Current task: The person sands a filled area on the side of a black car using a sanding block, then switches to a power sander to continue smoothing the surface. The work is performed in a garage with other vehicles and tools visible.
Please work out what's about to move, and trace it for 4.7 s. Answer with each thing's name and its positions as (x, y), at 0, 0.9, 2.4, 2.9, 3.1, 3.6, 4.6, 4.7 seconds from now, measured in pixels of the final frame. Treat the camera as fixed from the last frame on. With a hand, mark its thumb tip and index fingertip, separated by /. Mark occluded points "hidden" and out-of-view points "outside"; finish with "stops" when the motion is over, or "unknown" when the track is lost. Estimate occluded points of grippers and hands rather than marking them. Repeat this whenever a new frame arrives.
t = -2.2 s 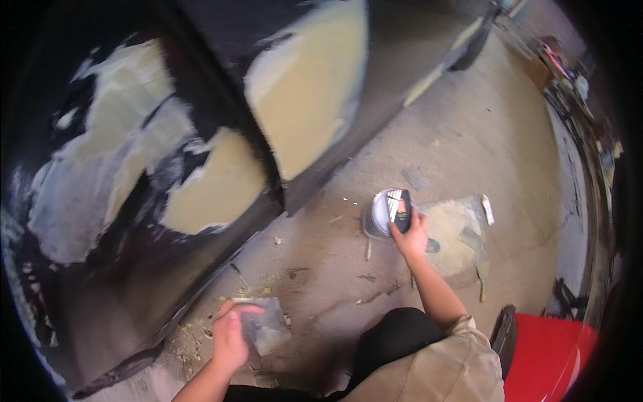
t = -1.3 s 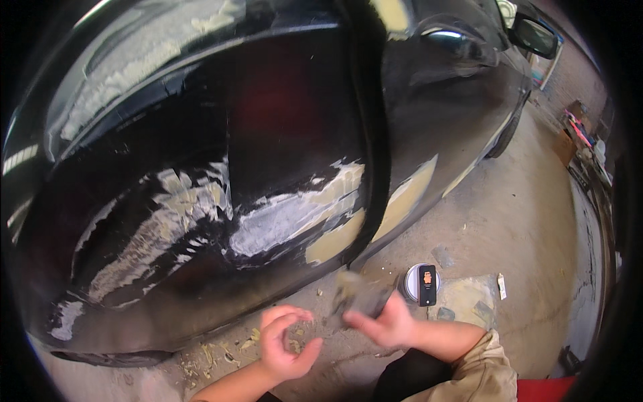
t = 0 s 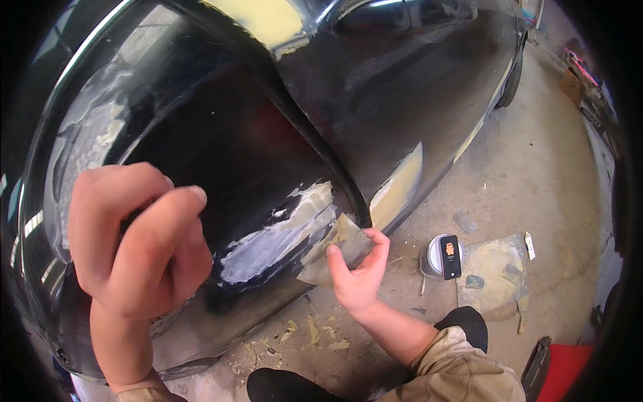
metal putty scraper blade: (335, 251) (331, 252) (313, 237) (322, 249) (322, 254) (323, 252) (323, 271) (325, 270)
left hand: (185, 212)/(193, 196) (169, 264)/(177, 222) unknown
right hand: (330, 248)/(359, 229) (335, 243)/(353, 226) (309, 226)/(327, 209) (329, 234)/(337, 226) (331, 235)/(342, 226) (330, 227)/(344, 216) (340, 241)/(343, 228) (340, 241)/(344, 227)

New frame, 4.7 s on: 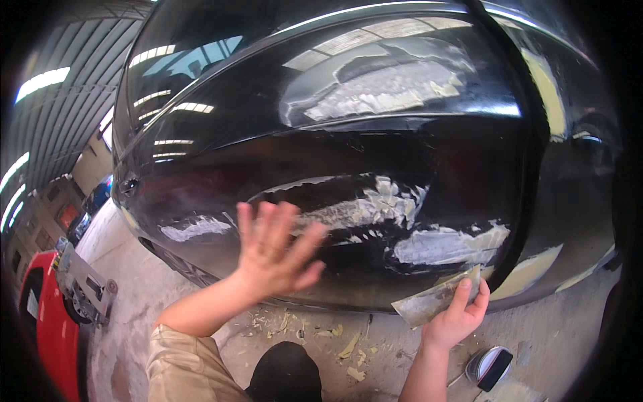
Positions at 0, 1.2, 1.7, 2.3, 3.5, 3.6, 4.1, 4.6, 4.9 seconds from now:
metal putty scraper blade: (438, 297) (418, 298) (336, 318) (342, 359) (375, 370) (384, 373) (476, 292) (478, 285) (476, 284)
left hand: (322, 262)/(323, 221) (306, 279)/(270, 223) (342, 343)/(349, 329) (337, 365)/(336, 364) (362, 377)/(362, 373) (367, 377)/(370, 373) (359, 348)/(369, 344) (365, 341)/(372, 339) (358, 340)/(363, 335)
right hand: (467, 281)/(474, 274) (445, 279)/(455, 270) (351, 335)/(364, 313) (483, 377)/(493, 372) (401, 391)/(403, 370) (382, 384)/(385, 366) (474, 294)/(484, 280) (482, 275)/(491, 268) (480, 273)/(485, 268)

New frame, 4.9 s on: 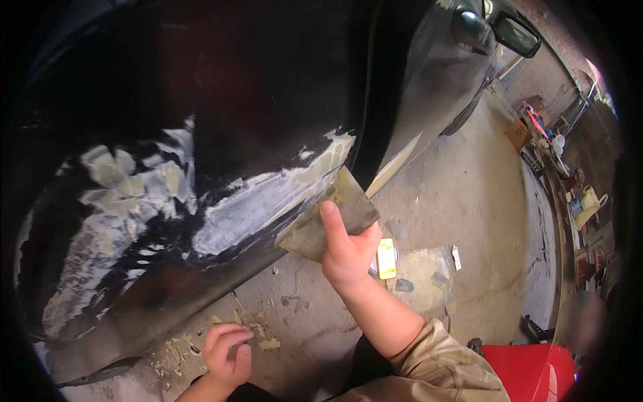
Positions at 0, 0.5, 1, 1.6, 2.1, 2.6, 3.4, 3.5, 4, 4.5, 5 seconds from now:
metal putty scraper blade: (329, 217) (327, 212) (327, 209) (323, 215) (325, 210) (326, 212) (323, 212) (323, 209) (319, 200) (321, 213) (325, 208)
left hand: (248, 343)/(248, 334) (255, 349)/(253, 339) (252, 356)/(252, 345) (247, 355)/(247, 343) (250, 354)/(250, 340) (252, 350)/(252, 337) (237, 340)/(237, 327) (237, 340)/(236, 328) (233, 340)/(232, 327) (245, 344)/(245, 330) (254, 345)/(254, 331)
right hand: (327, 205)/(329, 195) (323, 201)/(324, 191) (323, 194)/(325, 182) (325, 198)/(323, 189) (326, 190)/(326, 182) (325, 196)/(324, 183) (321, 199)/(323, 186) (321, 197)/(323, 183) (319, 187)/(322, 169) (329, 193)/(329, 179) (323, 191)/(325, 178)

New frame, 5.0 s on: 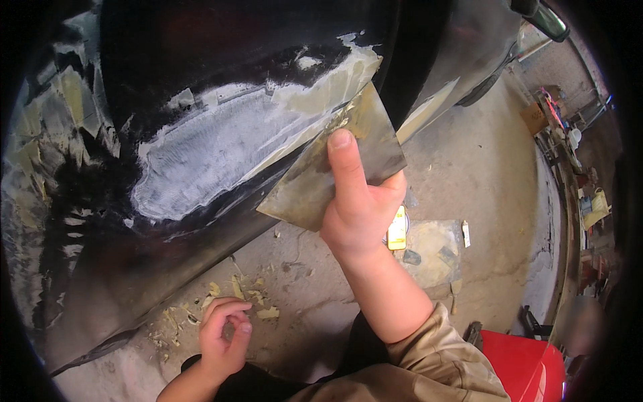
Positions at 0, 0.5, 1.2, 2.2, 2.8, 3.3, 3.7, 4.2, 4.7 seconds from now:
metal putty scraper blade: (335, 161) (334, 172) (330, 163) (321, 177) (320, 165) (328, 174) (324, 170) (327, 157) (326, 173)
left hand: (246, 323)/(246, 307) (247, 318)/(247, 302) (243, 324)/(243, 308) (247, 323)/(247, 308) (243, 323)/(243, 306) (243, 321)/(242, 304) (245, 323)/(246, 307) (254, 312)/(253, 295) (244, 310)/(244, 293)
right hand: (333, 137)/(336, 122) (338, 146)/(337, 132) (324, 143)/(330, 129) (319, 158)/(321, 144) (314, 145)/(319, 128) (328, 154)/(329, 137) (322, 151)/(324, 136) (311, 144)/(313, 123) (321, 158)/(322, 141)

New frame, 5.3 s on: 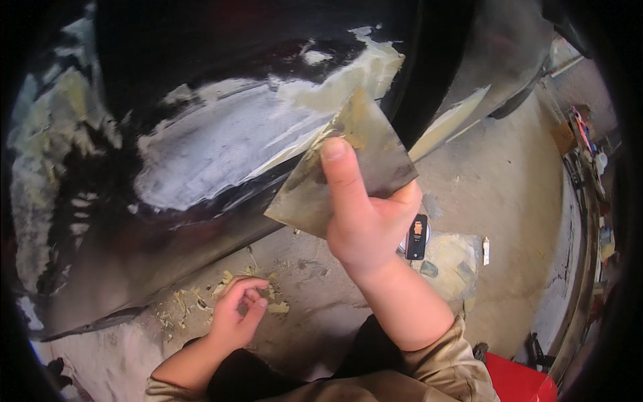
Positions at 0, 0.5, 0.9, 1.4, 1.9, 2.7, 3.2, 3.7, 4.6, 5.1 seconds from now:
metal putty scraper blade: (342, 166) (327, 183) (325, 180) (333, 176) (345, 170) (347, 158) (351, 156) (358, 157) stops
left hand: (263, 301)/(264, 284) (263, 306)/(264, 289) (261, 312)/(263, 295) (270, 308)/(272, 292) (276, 279)/(276, 267) (289, 275)/(289, 261) (289, 280)/(288, 266) (290, 278)/(289, 263) (289, 275)/(290, 267) (291, 268)/(287, 269)
right hand: (328, 149)/(335, 129) (319, 168)/(326, 150) (316, 161)/(322, 142) (327, 155)/(328, 141) (360, 144)/(362, 135) (363, 134)/(361, 126) (365, 132)/(361, 124) (365, 127)/(367, 119) (359, 127)/(370, 119) (359, 127)/(371, 116)

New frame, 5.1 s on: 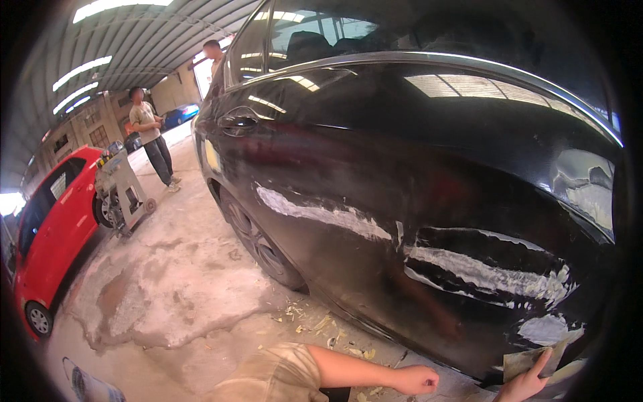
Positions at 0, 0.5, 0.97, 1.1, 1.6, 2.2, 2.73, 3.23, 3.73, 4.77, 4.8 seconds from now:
left hand: (431, 392)/(427, 389) (429, 398)/(422, 394) (428, 398)/(422, 394) (427, 400)/(426, 397) (427, 400)/(422, 395) (426, 401)/(426, 400) outside/(418, 399) (413, 400)/(406, 395) outside/(401, 397) outside outside
right hand: (549, 347)/(553, 346) (550, 347)/(552, 349) (551, 347)/(553, 349) (551, 347)/(554, 348) (551, 347)/(556, 347) (551, 346)/(555, 346) (547, 354)/(541, 354) (541, 347)/(543, 342) stops

